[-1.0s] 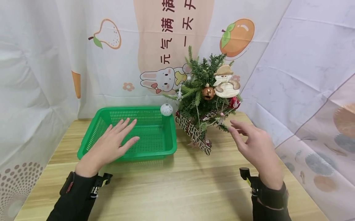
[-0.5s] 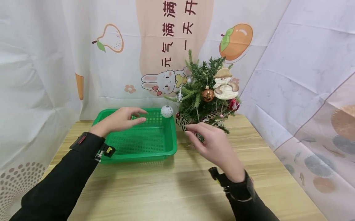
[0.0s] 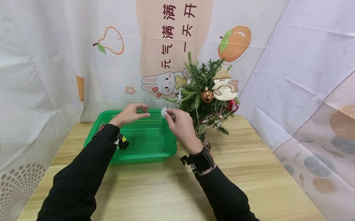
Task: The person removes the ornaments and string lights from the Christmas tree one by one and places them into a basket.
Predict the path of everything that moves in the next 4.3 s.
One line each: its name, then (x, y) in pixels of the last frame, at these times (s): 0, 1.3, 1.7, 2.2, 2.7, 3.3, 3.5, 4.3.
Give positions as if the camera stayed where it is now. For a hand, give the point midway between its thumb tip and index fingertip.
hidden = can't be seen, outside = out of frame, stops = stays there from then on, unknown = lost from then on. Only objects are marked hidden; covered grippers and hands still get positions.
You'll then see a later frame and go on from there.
white ball ornament: (165, 112) (163, 112) (163, 112) (164, 112) (163, 110) (161, 104) (160, 102) (149, 100)
left hand: (152, 111) (167, 112) (168, 112) (169, 113) (167, 112) (165, 106) (162, 104) (151, 101)
right hand: (168, 113) (167, 104) (168, 103) (168, 103) (170, 101) (171, 97) (171, 95) (162, 98)

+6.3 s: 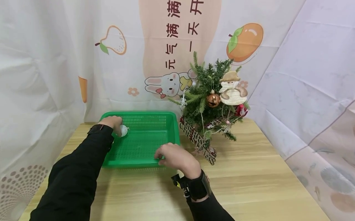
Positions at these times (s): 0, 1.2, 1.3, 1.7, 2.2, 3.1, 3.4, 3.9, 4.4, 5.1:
right hand: (158, 165) (160, 163) (160, 163) (160, 163) (169, 153) (242, 65) (239, 60) (236, 62) (232, 65) (234, 64)

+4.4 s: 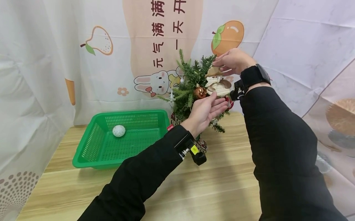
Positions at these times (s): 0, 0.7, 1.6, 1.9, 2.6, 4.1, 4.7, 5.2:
snowman ornament: (218, 83) (220, 81) (220, 76) (218, 76) (212, 86) (171, 137) (164, 143) (161, 144)
left hand: (222, 92) (224, 92) (225, 86) (223, 87) (215, 96) (169, 136) (165, 138) (163, 138)
right hand: (216, 62) (218, 60) (220, 53) (220, 52) (222, 66) (184, 126) (173, 132) (169, 134)

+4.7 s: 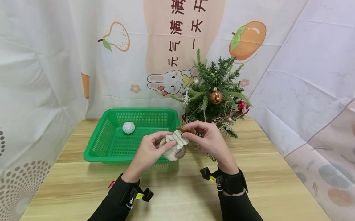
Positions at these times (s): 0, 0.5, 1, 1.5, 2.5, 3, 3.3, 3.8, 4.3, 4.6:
snowman ornament: (175, 144) (171, 146) (168, 148) (155, 126) (133, 133) (132, 138) (132, 140) (130, 141) stops
left hand: (178, 139) (176, 139) (172, 136) (153, 117) (134, 129) (129, 134) (129, 135) (125, 139) stops
right hand: (186, 134) (182, 136) (178, 134) (175, 130) (166, 160) (167, 160) stops

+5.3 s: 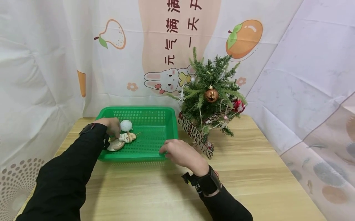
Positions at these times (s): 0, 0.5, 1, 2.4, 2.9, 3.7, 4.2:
left hand: (121, 136) (133, 129) (162, 125) (214, 98) (216, 96) (217, 89) (216, 88)
right hand: (165, 156) (171, 149) (204, 110) (215, 74) (216, 75) (218, 70) (218, 68)

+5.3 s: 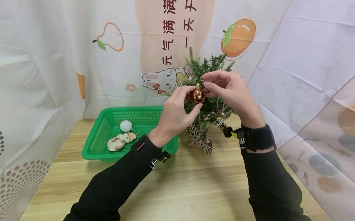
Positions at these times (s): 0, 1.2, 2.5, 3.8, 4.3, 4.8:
copper ball ornament: (197, 96) (144, 117) (116, 138) (111, 148) (111, 148) (111, 151)
left hand: (201, 95) (147, 120) (119, 141) (111, 149) (111, 150) (122, 143)
right hand: (206, 82) (167, 130) (161, 155) stops

